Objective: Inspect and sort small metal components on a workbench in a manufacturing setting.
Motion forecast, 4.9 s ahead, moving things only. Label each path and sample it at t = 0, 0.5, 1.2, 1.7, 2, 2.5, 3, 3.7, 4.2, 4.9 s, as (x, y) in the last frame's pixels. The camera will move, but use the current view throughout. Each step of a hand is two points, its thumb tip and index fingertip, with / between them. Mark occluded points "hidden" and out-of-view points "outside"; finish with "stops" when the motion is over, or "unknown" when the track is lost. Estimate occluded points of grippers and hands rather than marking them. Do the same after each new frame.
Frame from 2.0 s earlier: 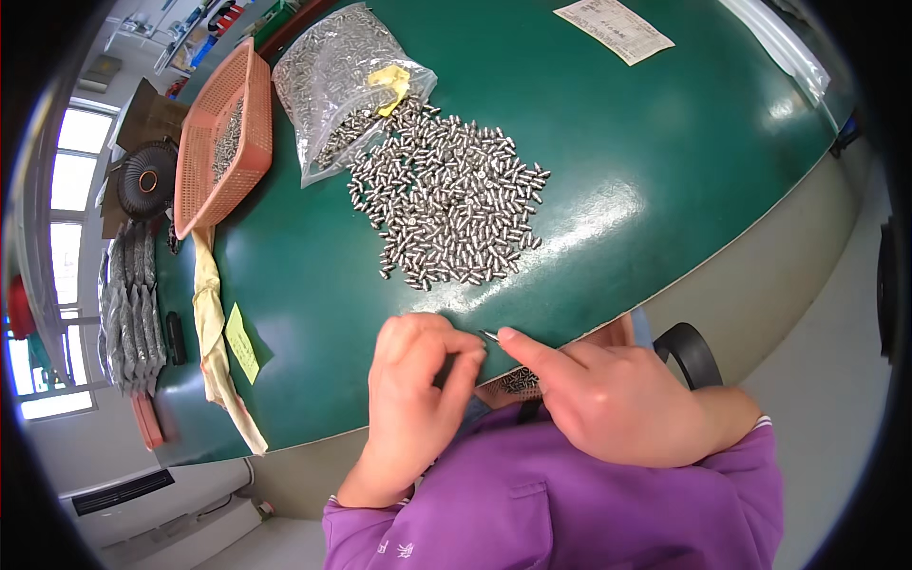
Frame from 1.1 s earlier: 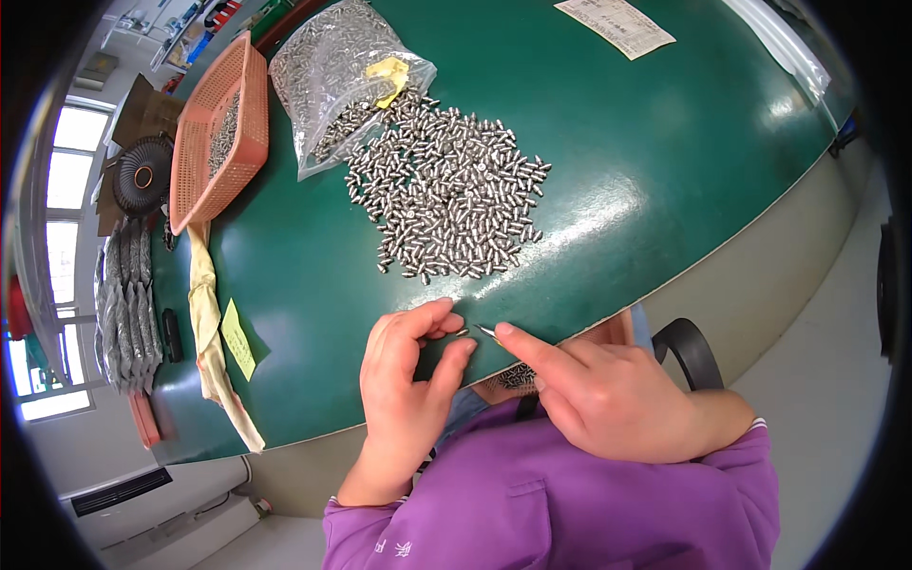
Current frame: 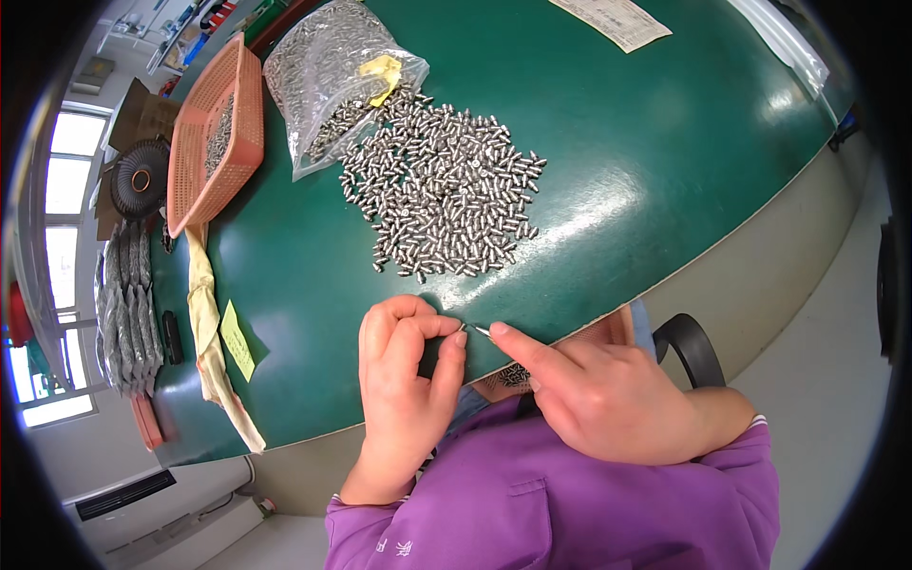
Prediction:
yellow-handled craft knife: (493, 336) (487, 333) (510, 334) (491, 333) (488, 331) (521, 337) (496, 336) (503, 334) (512, 333) (486, 333)
small silver metal pin: (420, 276) (420, 276) (420, 276) (465, 325) (467, 324) hidden hidden hidden hidden hidden
small silver metal pin: hidden hidden hidden hidden hidden (402, 273) (468, 326) (486, 361) hidden hidden
small silver metal pin: hidden hidden hidden hidden hidden hidden (406, 276) (406, 276) (424, 293) (465, 326)
left hand: (455, 338)/(447, 328) (454, 339)/(447, 333) (418, 286)/(405, 284) (457, 336)/(447, 333) (458, 336)/(449, 336) (396, 289)/(387, 277) (451, 335)/(445, 331) (472, 362)/(468, 348) (414, 302)/(410, 297) (453, 335)/(444, 332)
right hand: (545, 378)/(506, 326) (537, 385)/(499, 329) (559, 366)/(512, 318) (533, 379)/(498, 326) (536, 387)/(496, 327) (568, 364)/(520, 318) (553, 378)/(504, 328) (551, 376)/(510, 327) (560, 370)/(514, 321) (539, 385)/(495, 327)

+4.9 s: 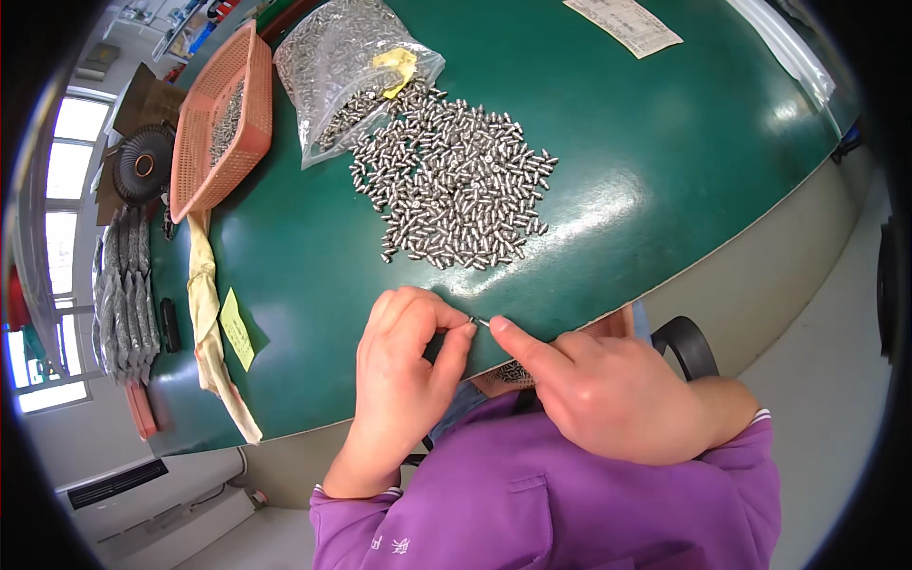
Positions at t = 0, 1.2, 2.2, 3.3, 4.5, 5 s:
yellow-handled craft knife: (492, 328) (496, 326) (524, 329) (486, 334) (529, 313) (500, 324)
small silver metal pin: hidden (386, 257) (387, 256) (464, 328) hidden hidden
left hand: (457, 329)/(450, 325) (452, 324)/(445, 322) (383, 268)/(367, 263) (452, 336)/(446, 330) (415, 301)/(407, 292) (443, 324)/(434, 320)
right hand: (543, 380)/(501, 322) (549, 372)/(505, 320) (568, 360)/(524, 307) (537, 387)/(493, 324) (568, 364)/(531, 301) (549, 375)/(511, 309)

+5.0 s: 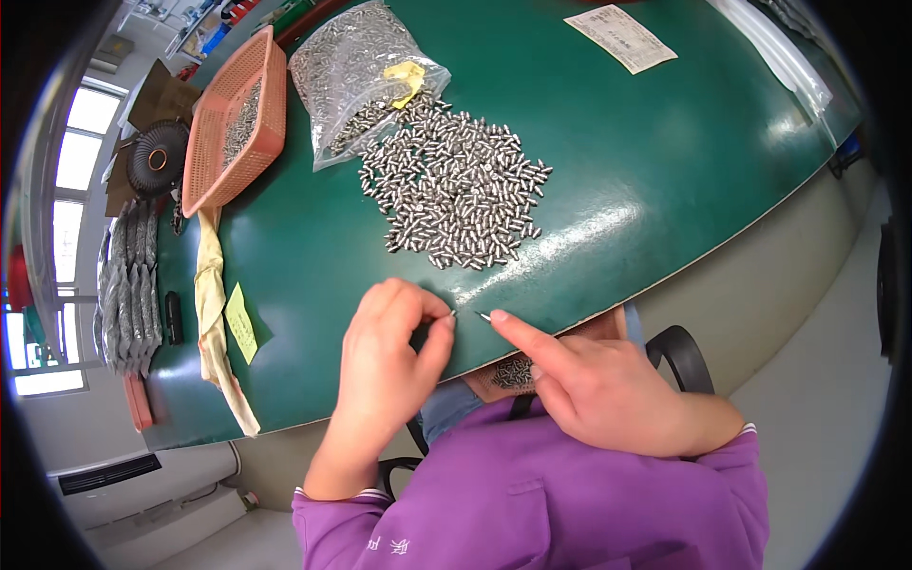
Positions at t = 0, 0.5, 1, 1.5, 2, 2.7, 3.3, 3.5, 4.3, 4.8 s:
yellow-handled craft knife: (496, 323) (484, 327) (482, 325) (511, 334) (486, 335) (480, 330) (505, 332) (506, 333) (483, 337) (478, 334)
small silver metal pin: hidden hidden hidden (397, 257) (459, 325) (461, 324) hidden hidden hidden hidden
small silver metal pin: hidden hidden hidden hidden (390, 244) (390, 244) (391, 241) (405, 260) (453, 323) (455, 325)
right hand: (541, 375)/(505, 309) (542, 378)/(489, 320) (532, 381)/(495, 318) (545, 369)/(510, 306) (524, 380)/(492, 317) (529, 384)/(492, 316) (541, 369)/(504, 306) (543, 369)/(504, 307) (538, 379)/(488, 325) (526, 382)/(486, 317)

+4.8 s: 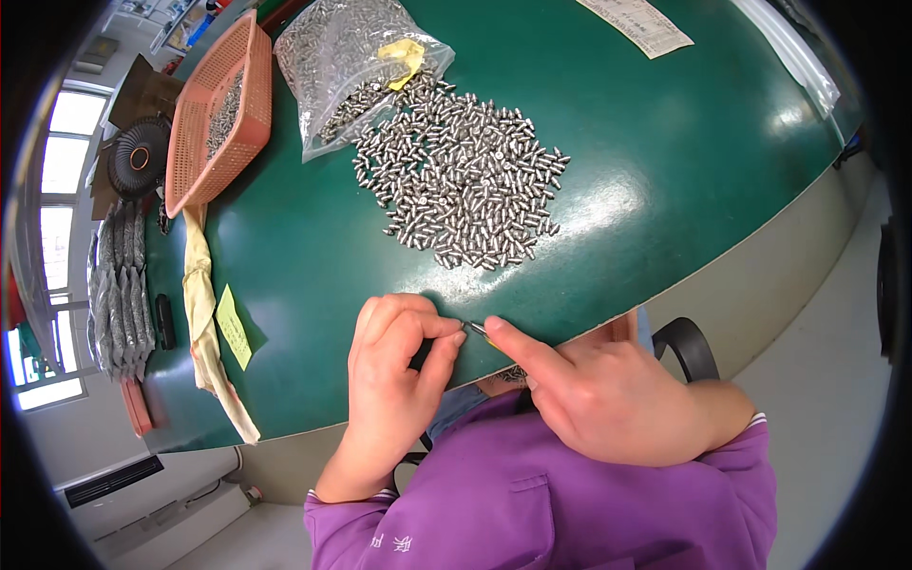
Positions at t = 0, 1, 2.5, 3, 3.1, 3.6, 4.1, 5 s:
yellow-handled craft knife: (489, 336) (515, 331) (491, 327) (519, 333) (518, 330) (497, 330) (518, 336) (503, 325)
small silver metal pin: hidden hidden hidden (414, 251) (431, 279) (470, 318) (493, 360) hidden
left hand: (453, 336)/(448, 330) (448, 314)/(438, 307) (455, 328)/(444, 328) (400, 262)/(396, 254) (417, 287)/(411, 282) (454, 329)/(447, 327) (474, 363)/(471, 353) (456, 321)/(451, 322)
right hand: (539, 385)/(498, 319) (547, 372)/(520, 308) (546, 379)/(503, 313) (555, 369)/(521, 308) (555, 367)/(521, 308) (532, 382)/(509, 313) (550, 375)/(517, 311) (532, 381)/(512, 312)

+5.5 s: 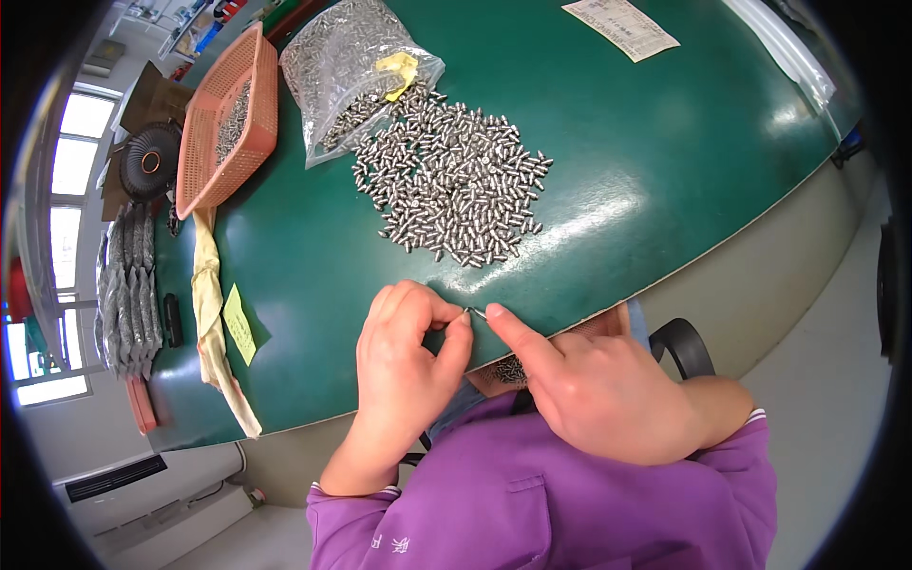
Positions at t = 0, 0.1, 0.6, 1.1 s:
yellow-handled craft knife: (489, 319) (492, 321) (485, 318) (517, 325)
left hand: (451, 319)/(445, 320) (452, 317)/(445, 320) (449, 318)/(443, 320) (435, 270)/(421, 259)
right hand: (535, 377)/(501, 306) (527, 375)/(503, 307) (542, 381)/(497, 306) (553, 363)/(520, 300)

